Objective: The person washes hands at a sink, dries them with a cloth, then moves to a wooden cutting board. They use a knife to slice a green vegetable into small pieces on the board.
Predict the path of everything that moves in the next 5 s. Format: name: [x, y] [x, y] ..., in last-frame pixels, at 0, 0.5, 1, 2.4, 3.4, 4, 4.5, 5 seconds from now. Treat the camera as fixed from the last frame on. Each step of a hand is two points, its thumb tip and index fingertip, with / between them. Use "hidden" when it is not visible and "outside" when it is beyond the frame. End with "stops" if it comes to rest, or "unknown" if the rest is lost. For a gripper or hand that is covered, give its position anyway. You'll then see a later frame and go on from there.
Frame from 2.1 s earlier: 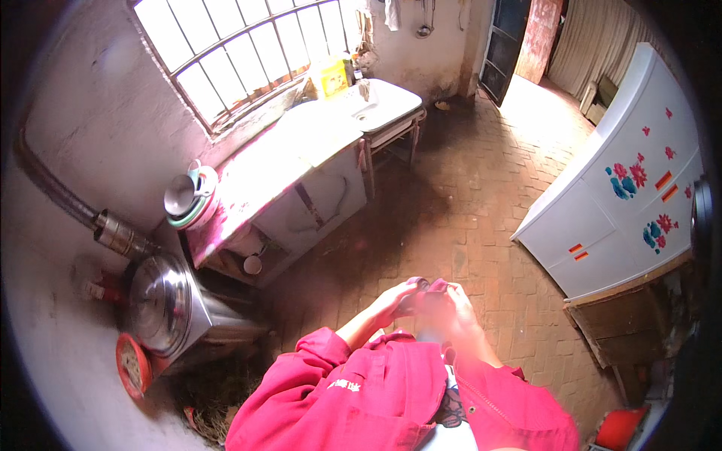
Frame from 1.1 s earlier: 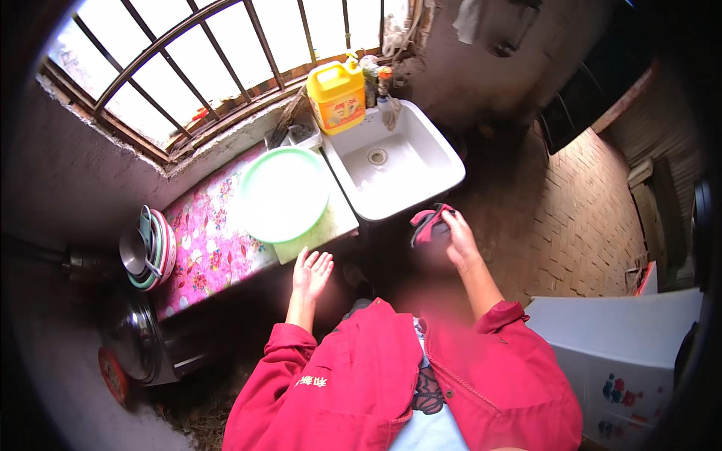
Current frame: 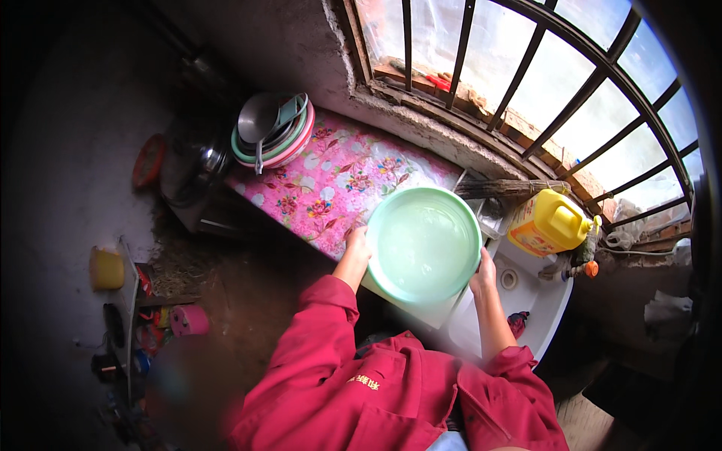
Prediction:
light green plastic basin: [423, 245] [380, 192] [351, 168] [364, 173] stops
left hand: [367, 223]/[373, 225] [324, 175]/[332, 176] [303, 158]/[309, 160] [578, 273]/[586, 261] [543, 270]/[539, 272] [526, 267]/[530, 266] [534, 269]/[530, 266] [586, 269]/[588, 246]
right hand: [482, 246]/[472, 242] [441, 190]/[432, 193] [404, 158]/[399, 164] [542, 271]/[536, 267] [535, 269]/[535, 264] [529, 265]/[527, 260] [534, 273]/[520, 272] [560, 295]/[551, 281]

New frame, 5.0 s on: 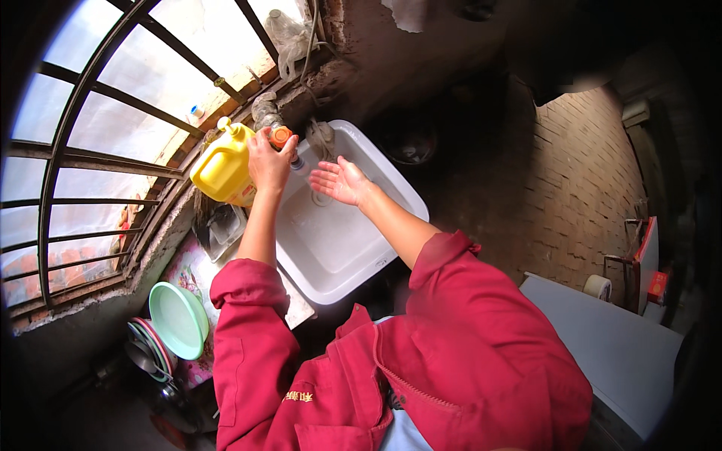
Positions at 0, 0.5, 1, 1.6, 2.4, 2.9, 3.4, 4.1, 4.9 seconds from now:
white towel: [406, 14] [406, 14] [406, 14] [406, 14] [406, 14] [406, 14] outside [410, 102] [403, 420]
left hand: [292, 137]/[266, 128] [307, 175]/[312, 170] [308, 183]/[315, 178] [310, 169]/[319, 165] [330, 191]/[324, 183] [289, 150]/[273, 142] [423, 88]/[417, 69] [377, 126]/[381, 112] [432, 411]/[413, 397]
right hand: [341, 157]/[320, 166] [324, 166]/[313, 171] [304, 187]/[303, 193] [335, 206]/[333, 204] [320, 185]/[319, 185] [389, 170]/[386, 159] outside [375, 121]/[375, 151] [312, 432]/[307, 427]

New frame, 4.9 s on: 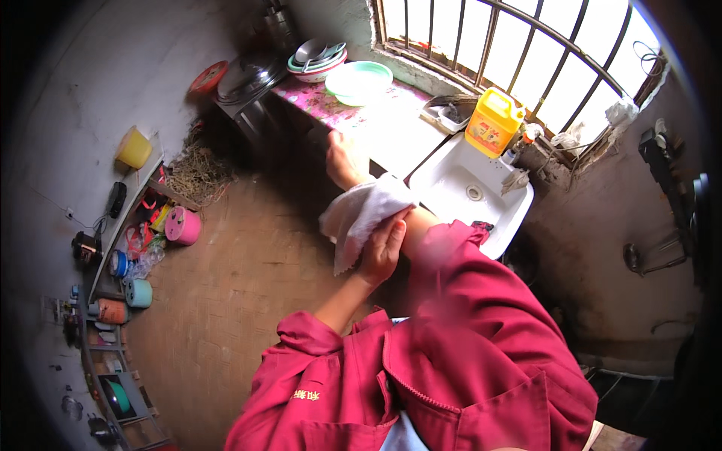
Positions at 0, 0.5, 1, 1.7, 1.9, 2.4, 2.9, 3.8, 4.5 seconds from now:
white towel: [361, 216] [333, 214] [359, 189] [388, 196] [392, 201] [448, 190] [460, 204] [492, 161] [489, 172]
left hand: [399, 224]/[409, 208] [308, 183]/[323, 186] [404, 166]/[397, 166] [384, 176]/[392, 173] [393, 183]/[393, 165] [425, 181]/[450, 199] [470, 163]/[478, 176] [482, 159]/[476, 159] [497, 147]/[504, 164]
right hand: [330, 144]/[336, 140] [358, 242]/[355, 226] [391, 161]/[379, 172] [388, 157]/[374, 177] [402, 177]/[394, 176] [447, 195]/[447, 187] [501, 206]/[503, 173] [496, 145]/[497, 143] [494, 140]/[493, 149]

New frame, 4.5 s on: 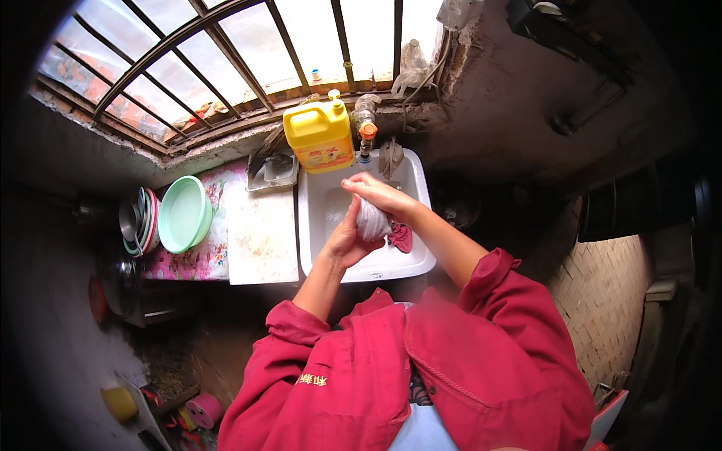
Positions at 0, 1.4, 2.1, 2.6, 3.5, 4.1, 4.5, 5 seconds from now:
white towel: [371, 219] [358, 204] [356, 201] [359, 206] [364, 213] [386, 252] [382, 335] [357, 418]
left hand: [357, 199]/[380, 203] [367, 222]/[361, 216] [354, 206]/[348, 200] [354, 194]/[351, 186] [383, 230]/[352, 196] [423, 278]/[361, 246] [379, 338]/[345, 330] [371, 443]/outside
right hand: [347, 185]/[354, 185] [372, 218]/[366, 203] [365, 204]/[369, 200] [353, 217]/[358, 210] [374, 207]/[365, 201] [397, 240]/[387, 239] [383, 332]/[377, 323] [333, 409]/[333, 406]

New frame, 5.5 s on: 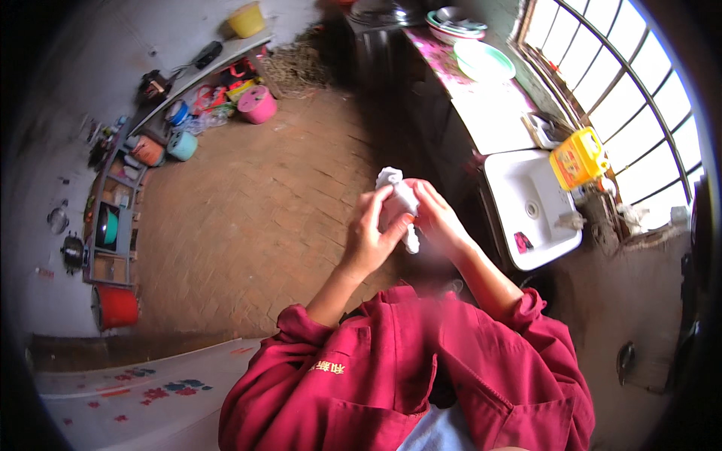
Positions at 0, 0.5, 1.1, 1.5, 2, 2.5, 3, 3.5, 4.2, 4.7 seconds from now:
white towel: [399, 201] [399, 228] [398, 201] [411, 201] [431, 218] [417, 211] [431, 203] [432, 208] [444, 180] [487, 223]
left hand: [403, 217]/[389, 191] [375, 219]/[368, 215] [414, 212]/[417, 204] [393, 210]/[402, 195] [411, 216]/[421, 210] [398, 229]/[386, 227] [445, 145]/[456, 140] [440, 160]/[430, 153] [460, 184]/[463, 161] [542, 228]/[539, 217]
right hand: [419, 190]/[406, 189] [407, 208]/[414, 204] [433, 215]/[425, 229] [433, 208]/[421, 191] [426, 221]/[425, 196] [444, 183]/[439, 179] [461, 143]/[434, 136] [449, 164]/[426, 167] [464, 172]/[470, 154] [523, 158]/[532, 152]

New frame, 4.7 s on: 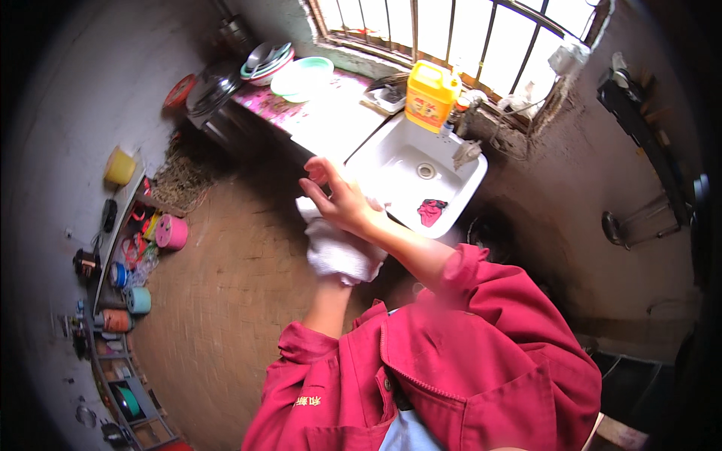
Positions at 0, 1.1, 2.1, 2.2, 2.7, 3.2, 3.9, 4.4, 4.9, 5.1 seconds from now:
white towel: [341, 245] [622, 119] [602, 151] [601, 147] [585, 140] hidden hidden hidden hidden hidden
left hand: [374, 223]/[372, 211] [419, 231]/[420, 233] [421, 247]/[422, 249] [420, 248]/[422, 250] [425, 246]/[426, 249] [367, 262]/[363, 261] [196, 356]/[207, 359] [127, 323]/[115, 319] [96, 344]/[92, 345] [85, 342]/[84, 344]
right hand: [303, 184]/[312, 168] [624, 115]/[628, 111] [618, 125]/[617, 120] [623, 120]/[623, 120] [611, 116]/[613, 114] [348, 203]/[345, 201] [209, 327]/[209, 324] [103, 304]/[104, 305] [90, 305]/[90, 307] [89, 286]/[89, 287]

